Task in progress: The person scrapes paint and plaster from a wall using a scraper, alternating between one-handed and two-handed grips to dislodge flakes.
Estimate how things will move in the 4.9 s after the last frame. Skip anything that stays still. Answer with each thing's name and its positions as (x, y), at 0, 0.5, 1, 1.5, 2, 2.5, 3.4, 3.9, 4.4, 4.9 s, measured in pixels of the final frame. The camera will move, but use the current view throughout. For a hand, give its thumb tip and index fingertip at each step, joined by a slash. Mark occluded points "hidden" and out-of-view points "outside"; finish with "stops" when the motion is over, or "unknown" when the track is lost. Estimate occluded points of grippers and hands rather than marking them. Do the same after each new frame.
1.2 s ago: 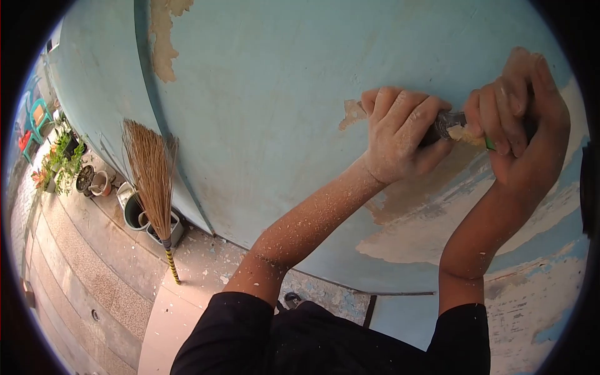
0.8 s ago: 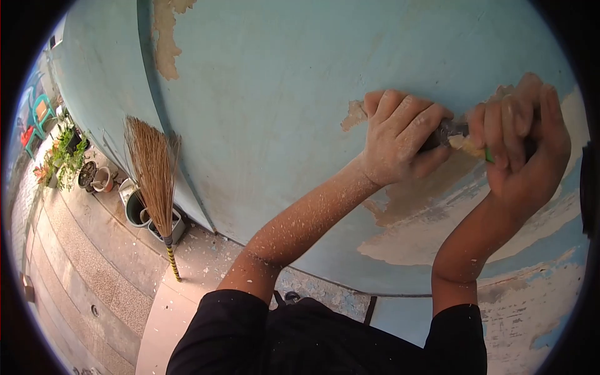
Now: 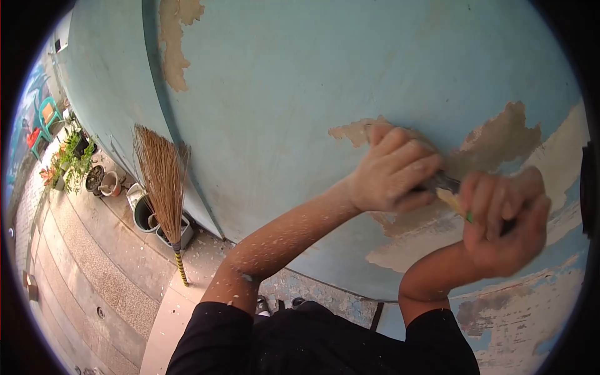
metal paint scraper with wooden handle: (436, 184) (408, 225) (465, 205) (505, 225) (497, 240) (474, 225) (450, 225) (465, 204) (480, 200) (452, 206)
left hand: (423, 193)/(435, 163) (392, 228)/(410, 206) (464, 193)/(460, 190) (499, 208)/(501, 207) (488, 229)/(493, 225) (466, 215)/(474, 211) (446, 222)/(450, 218) (465, 201)/(466, 196) (474, 192)/(475, 185) (455, 195)/(453, 192)
right hand: (511, 164)/(488, 201) (468, 213)/(459, 235) (536, 222)/(518, 225) (549, 275)/(535, 273) (544, 287)/(531, 276) (527, 255)/(511, 254) (514, 242)/(497, 245) (527, 229)/(512, 236) (555, 236)/(537, 242) (510, 216)/(498, 229)

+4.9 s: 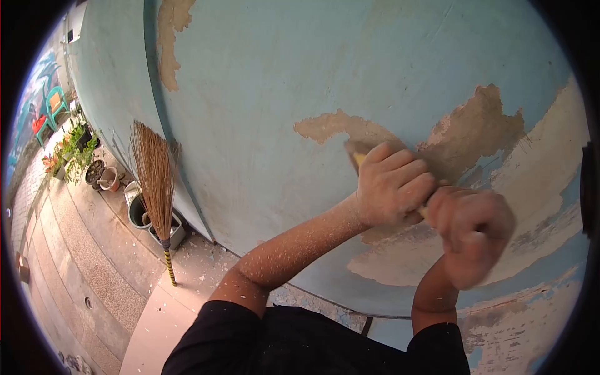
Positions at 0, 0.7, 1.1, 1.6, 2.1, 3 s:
metal paint scraper with wooden handle: (412, 198) (379, 178) (403, 174) (416, 137) (383, 160) (422, 155)
left hand: (425, 192)/(420, 187) (406, 185)/(394, 179) (435, 165)/(411, 166) (443, 134)/(425, 134) (417, 155)/(402, 147) (447, 159)/(438, 144)
right hand: (474, 199)/(466, 221) (423, 158)/(437, 185) (439, 192)/(458, 207) (379, 63)/(422, 110) (353, 85)/(404, 122) (448, 76)/(481, 141)

